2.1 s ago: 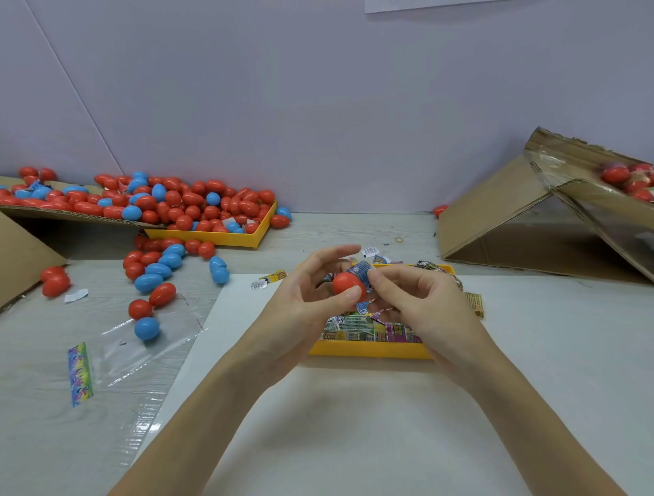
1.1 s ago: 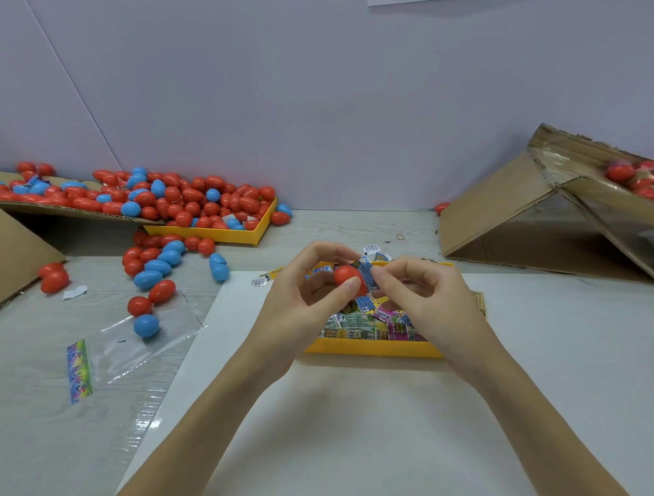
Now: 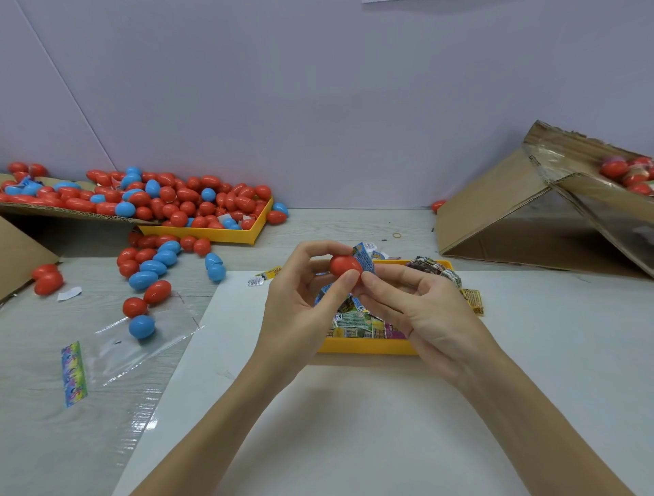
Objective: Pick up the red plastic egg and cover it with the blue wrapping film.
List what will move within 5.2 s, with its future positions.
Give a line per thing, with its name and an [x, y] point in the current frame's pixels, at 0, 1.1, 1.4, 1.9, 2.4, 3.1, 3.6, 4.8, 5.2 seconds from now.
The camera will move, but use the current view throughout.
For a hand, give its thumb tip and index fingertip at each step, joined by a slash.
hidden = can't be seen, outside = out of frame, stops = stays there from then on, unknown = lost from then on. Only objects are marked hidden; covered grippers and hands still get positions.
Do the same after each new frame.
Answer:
red plastic egg: [345, 267] [350, 277] [350, 280] [357, 284] [360, 279] [364, 287] [356, 271] hidden hidden
blue wrapping film: [364, 259] [368, 272] [364, 277] [372, 279] [370, 287] [367, 288] [356, 269] hidden hidden
left hand: [355, 271]/[349, 249] [361, 293]/[350, 258] [355, 292]/[350, 256] [359, 295]/[360, 259] [365, 295]/[356, 254] [352, 282]/[355, 257] [354, 282]/[354, 247] [336, 271]/[333, 272] [241, 210]/[233, 206]
right hand: [369, 279]/[361, 269] [364, 285]/[349, 281] [368, 279]/[354, 277] [365, 286]/[354, 284] [370, 271]/[353, 278] [366, 265]/[343, 278] [362, 268]/[338, 280] [430, 230]/[405, 223] [381, 253]/[351, 260]

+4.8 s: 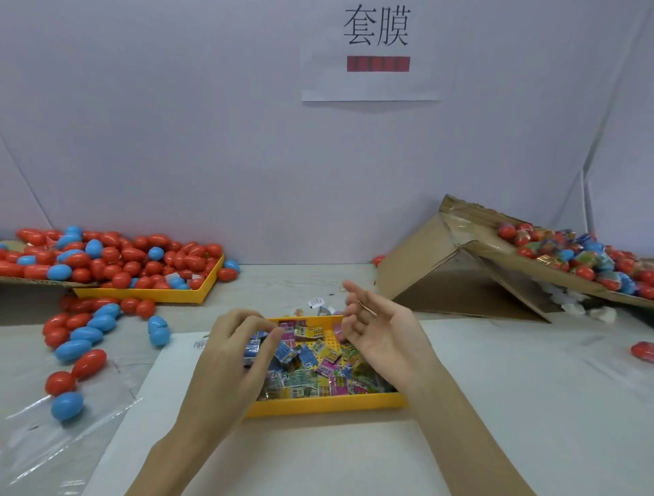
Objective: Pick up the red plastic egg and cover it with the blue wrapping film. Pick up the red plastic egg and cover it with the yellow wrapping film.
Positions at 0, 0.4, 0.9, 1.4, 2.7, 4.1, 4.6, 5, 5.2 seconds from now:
red plastic egg: hidden hidden hidden [293, 332] [277, 331] [261, 341] [271, 348] [270, 353] [276, 346]
yellow wrapping film: hidden hidden hidden hidden hidden [292, 337] [303, 349] [318, 351] [322, 341]
left hand: [279, 333]/[277, 333] [189, 271]/[180, 268] [196, 262]/[194, 256] [303, 340]/[302, 316] [283, 335]/[286, 306] [286, 341]/[287, 333] [285, 349]/[292, 342] [303, 358]/[277, 329] [306, 357]/[291, 334]
right hand: [362, 290]/[341, 285] [318, 315]/[291, 323] [323, 314]/[297, 322] [324, 308]/[305, 318] [316, 362]/[321, 354] [302, 335]/[299, 334] [310, 356]/[306, 336] [322, 346]/[314, 340] [323, 331]/[315, 336]

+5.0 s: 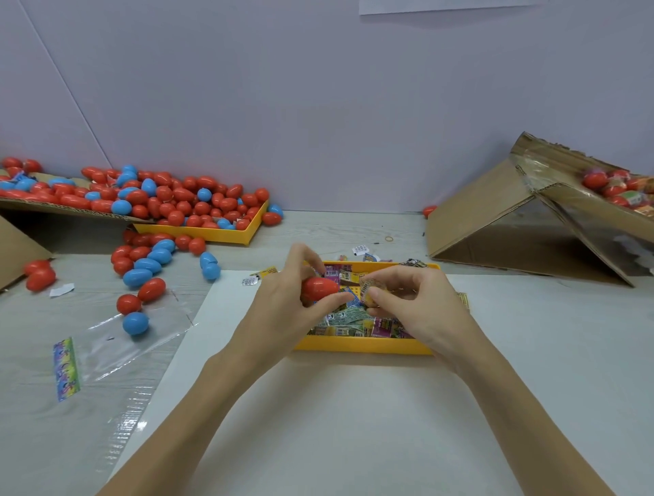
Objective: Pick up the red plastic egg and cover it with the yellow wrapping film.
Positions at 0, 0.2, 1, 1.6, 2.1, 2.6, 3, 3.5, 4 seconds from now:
red plastic egg: [320, 289] [327, 283] [306, 289] [334, 299] [348, 283] [345, 285] [340, 276] [341, 268] [344, 270]
yellow wrapping film: [368, 294] [372, 284] [353, 280] [373, 267] [372, 277] [363, 281] [359, 270] [357, 269] [351, 281]
left hand: [354, 297]/[327, 267] [357, 296]/[342, 272] [338, 274]/[340, 281] [341, 278]/[362, 278] [349, 294]/[347, 269] [347, 292]/[352, 269] [347, 284]/[346, 255] [346, 283]/[344, 249] [340, 283]/[336, 241]
right hand: [372, 289]/[364, 282] [373, 274]/[365, 278] [363, 260]/[371, 246] [374, 265]/[374, 261] [370, 259]/[369, 267] [366, 263]/[362, 268] [357, 273]/[359, 268] [352, 275]/[352, 263] [354, 269]/[336, 272]

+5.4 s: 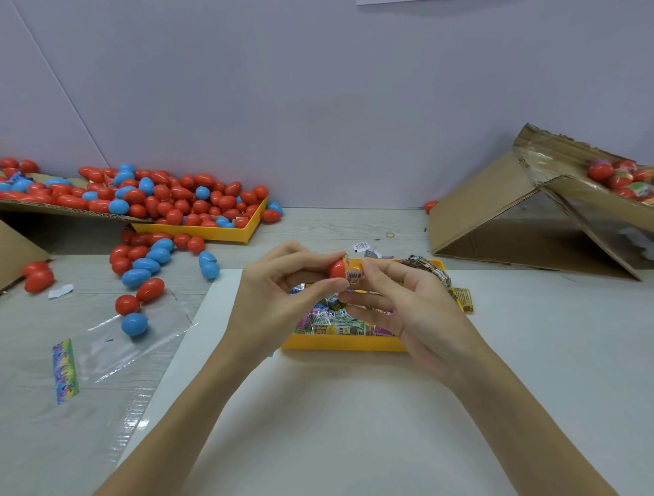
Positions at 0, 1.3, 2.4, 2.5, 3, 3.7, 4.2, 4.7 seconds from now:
red plastic egg: [342, 270] [347, 269] [376, 261] [371, 264] [355, 270] [358, 268] [357, 270] [353, 272]
yellow wrapping film: [355, 272] [347, 269] [322, 255] [329, 259] [330, 263] [345, 267] stops
left hand: [341, 284]/[340, 253] [344, 278]/[349, 244] [327, 253]/[331, 239] [332, 255]/[339, 242] [338, 272]/[338, 247] [336, 276]/[343, 253] [340, 271]/[343, 253] [345, 275]/[343, 251]
right hand: [366, 262]/[348, 268] [361, 263]/[339, 280] [375, 255]/[369, 250] [370, 254]/[351, 252] [365, 264]/[345, 256] [369, 253]/[355, 265] stops

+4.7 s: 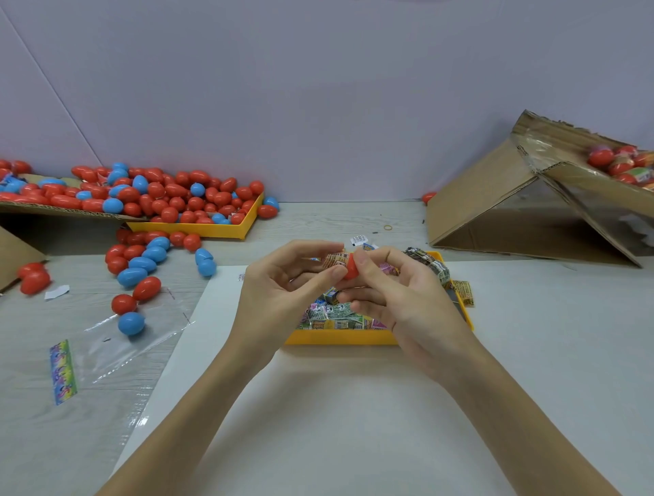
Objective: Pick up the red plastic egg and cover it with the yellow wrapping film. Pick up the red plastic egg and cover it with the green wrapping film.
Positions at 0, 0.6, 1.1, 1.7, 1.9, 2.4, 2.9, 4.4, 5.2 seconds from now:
red plastic egg: [348, 266] [338, 269] [342, 266] [354, 267] [442, 186] hidden hidden hidden hidden
yellow wrapping film: [336, 262] [334, 273] [338, 273] [413, 208] [436, 187] hidden hidden hidden hidden
red plastic egg: hidden hidden hidden hidden hidden hidden hidden [318, 266] [317, 284]
green wrapping film: hidden hidden hidden hidden hidden hidden hidden [360, 291] [361, 265]
left hand: [340, 268]/[339, 244] [342, 281]/[324, 243] [346, 280]/[335, 249] [354, 286]/[330, 234] [314, 250]/[317, 244] [286, 244]/[290, 247] [233, 204]/[235, 181] [333, 271]/[334, 251] [343, 264]/[346, 286]
right hand: [358, 249]/[350, 262] [353, 254]/[332, 266] [350, 257]/[326, 269] [357, 253]/[343, 273] [463, 172]/[425, 183] [402, 228]/[378, 237] [350, 274]/[346, 289] [357, 296]/[359, 294] [344, 278]/[348, 281]

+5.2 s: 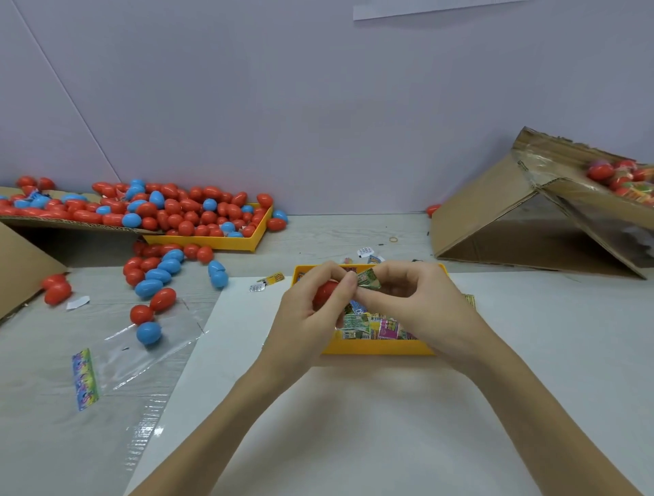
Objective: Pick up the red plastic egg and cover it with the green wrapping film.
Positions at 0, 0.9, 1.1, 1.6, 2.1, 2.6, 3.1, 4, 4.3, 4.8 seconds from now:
red plastic egg: [326, 296] [341, 281] [347, 286] [347, 287] [347, 286] [344, 275] [344, 276] [346, 278] [349, 277] [340, 283]
green wrapping film: [368, 278] [377, 274] [372, 281] [369, 286] [366, 287] [365, 275] [359, 284] [356, 287] [357, 283] [345, 283]
left hand: [351, 276]/[354, 297] [356, 289]/[357, 263] [352, 288]/[349, 269] [347, 285]/[354, 266] [346, 284]/[355, 265] [352, 284]/[352, 254] [348, 293]/[340, 242] [342, 288]/[337, 251] [343, 285]/[342, 255] [349, 292]/[342, 264]
right hand: [352, 290]/[355, 293] [377, 272]/[374, 274] [372, 282]/[367, 279] [368, 272]/[361, 280] [366, 273]/[359, 281] [358, 278]/[354, 274] [358, 275]/[343, 274] [359, 276]/[342, 275] [358, 268]/[340, 275] [358, 276]/[337, 284]

